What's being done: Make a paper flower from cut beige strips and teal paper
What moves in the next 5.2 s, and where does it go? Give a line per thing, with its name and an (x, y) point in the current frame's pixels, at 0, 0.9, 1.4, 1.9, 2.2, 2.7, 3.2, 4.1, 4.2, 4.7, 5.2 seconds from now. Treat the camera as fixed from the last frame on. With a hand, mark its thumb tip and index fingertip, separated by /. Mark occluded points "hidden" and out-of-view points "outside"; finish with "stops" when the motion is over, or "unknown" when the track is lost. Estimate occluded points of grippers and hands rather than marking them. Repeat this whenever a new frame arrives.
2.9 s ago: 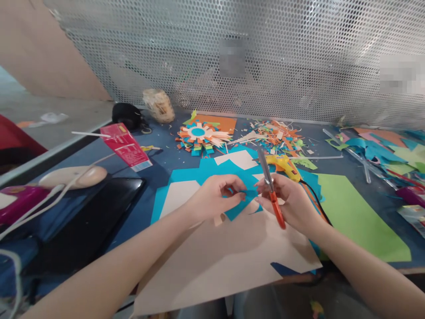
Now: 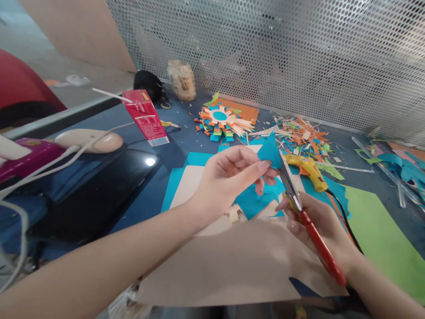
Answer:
red and yellow handled scissors: (299, 209) (299, 207) (296, 205) (293, 200) (292, 199) (295, 198) (295, 198) (297, 198) (296, 198) (301, 197) (297, 203)
small teal paper piece: (270, 154) (269, 154) (268, 153) (269, 157) (267, 157) (269, 159) (266, 162) (267, 163) (267, 163) (262, 149) (276, 166)
left hand: (278, 164)/(260, 171) (271, 163)/(257, 171) (271, 162)/(259, 166) (269, 163)/(257, 171) (268, 162)/(257, 169) (275, 167)/(260, 172) (275, 167)/(260, 172) (277, 170)/(262, 173) (277, 170)/(262, 173) (268, 153)/(256, 158) (283, 170)/(266, 172)
right hand: (282, 221)/(287, 218) (281, 220)/(299, 223) (284, 216)/(289, 219) (284, 213)/(288, 219) (282, 214)/(291, 221) (284, 215)/(306, 221) (286, 215)/(311, 221) (287, 213)/(310, 221) (287, 212)/(311, 221) (288, 210)/(306, 219) (287, 218)/(290, 223)

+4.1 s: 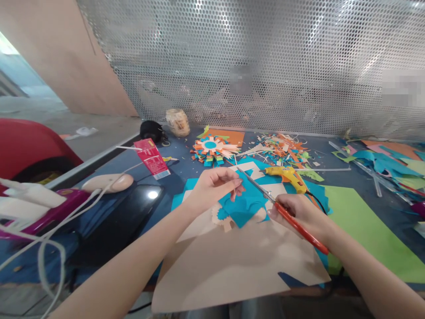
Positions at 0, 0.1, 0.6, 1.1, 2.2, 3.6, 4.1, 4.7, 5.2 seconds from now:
red and yellow handled scissors: (274, 201) (274, 201) (276, 199) (274, 205) hidden (270, 228) stops
small teal paper piece: (240, 177) (240, 177) (235, 168) (244, 178) (238, 176) (225, 160) (224, 168) (225, 171) (225, 172)
teal paper scrap with curved cutout: (244, 208) (244, 208) (244, 208) (244, 208) (244, 208) (232, 196) (226, 191) (237, 214) (252, 168)
left hand: (247, 182)/(239, 186) (247, 181)/(239, 186) (238, 170)/(233, 175) (247, 181)/(240, 184) (242, 177)/(235, 180) (225, 161)/(224, 165) (227, 167)/(223, 170) (229, 170)/(224, 173) (226, 173)/(223, 175)
right hand: (265, 214)/(286, 218) (265, 214)/(287, 218) (265, 211)/(282, 217) (264, 218)/(271, 223) unknown

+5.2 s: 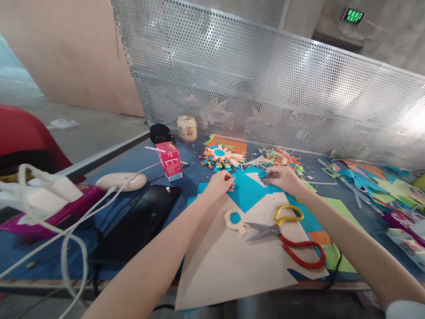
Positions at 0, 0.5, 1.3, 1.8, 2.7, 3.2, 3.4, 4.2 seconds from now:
red and yellow handled scissors: (277, 230) (277, 230) (277, 230) (277, 230) (276, 230) (298, 206) (287, 197) (283, 207)
small teal paper piece: (234, 179) hidden hidden hidden hidden (235, 175) (249, 172) (262, 182)
left hand: (235, 180)/(233, 181) (234, 179)/(233, 182) (234, 180)/(233, 182) (237, 181)/(234, 182) (235, 182)/(233, 182) (240, 178)/(236, 180) (251, 174)/(246, 177) (264, 183)/(257, 189)
right hand: (263, 179)/(262, 177) (281, 143)/(281, 140) unknown

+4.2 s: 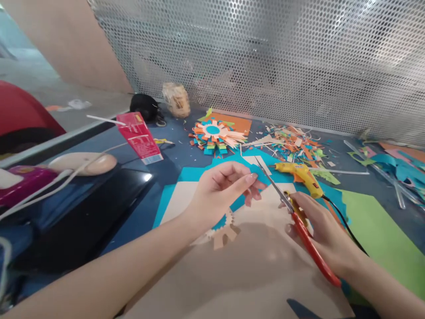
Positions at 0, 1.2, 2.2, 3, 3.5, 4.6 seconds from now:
right hand: (282, 223)/(290, 220) (286, 229)/(283, 220) (285, 230)/(284, 223) (286, 230)/(287, 226) (286, 230)/(286, 226) (287, 230)/(289, 229)

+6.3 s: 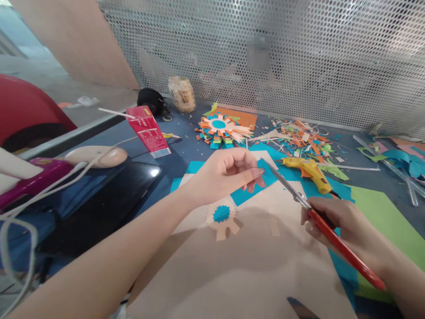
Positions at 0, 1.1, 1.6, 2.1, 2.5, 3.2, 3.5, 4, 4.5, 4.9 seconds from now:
red and yellow handled scissors: (307, 206) (301, 206) (293, 205) (299, 192) (290, 199) (278, 220) stops
small teal paper piece: (263, 167) (258, 174) (257, 179) (256, 174) (245, 155) (241, 154) (243, 156) (243, 157) (245, 158) (248, 156)
left hand: (266, 172)/(254, 177) (261, 180)/(248, 181) (261, 183)/(248, 184) (261, 176)/(247, 179) (249, 155)/(238, 158) (245, 156)/(238, 158) (245, 157)/(239, 160) (245, 158)/(240, 160) (251, 158)/(243, 160) (254, 164)/(246, 161)
right hand: (297, 225)/(310, 230) (296, 224)/(321, 232) (290, 220)/(312, 228) (293, 205)/(311, 215) (294, 210)/(302, 208) (258, 194)/(252, 173) (254, 184)/(248, 179) (258, 181)/(248, 175) (316, 124)/(305, 124) (250, 162)/(251, 160)

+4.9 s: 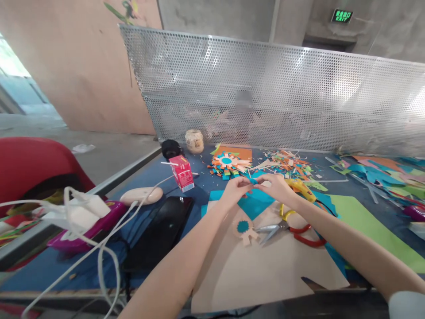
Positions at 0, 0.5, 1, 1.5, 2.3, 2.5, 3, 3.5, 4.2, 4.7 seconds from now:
small teal paper piece: (253, 182) (256, 185) (257, 186) (262, 191) (253, 189) (251, 186) (247, 182) (250, 179) stops
yellow hot glue gun: (299, 187) (299, 187) (299, 187) (299, 187) (293, 185) (293, 184) (299, 169) (281, 175) (274, 179) (275, 179)
left hand: (259, 186)/(252, 185) (260, 187)/(256, 190) (258, 186)/(257, 188) (255, 198)/(262, 192) (254, 190)/(252, 191) (253, 188)/(250, 187) (250, 184)/(247, 184) stops
right hand: (255, 186)/(255, 184) (263, 191)/(257, 189) (262, 192)/(259, 193) (267, 194)/(267, 199) (284, 188)/(301, 186) (290, 187)/(298, 186) (297, 177)/(305, 174) (281, 185)/(290, 179) (277, 189)/(284, 184) (278, 189)/(284, 184)

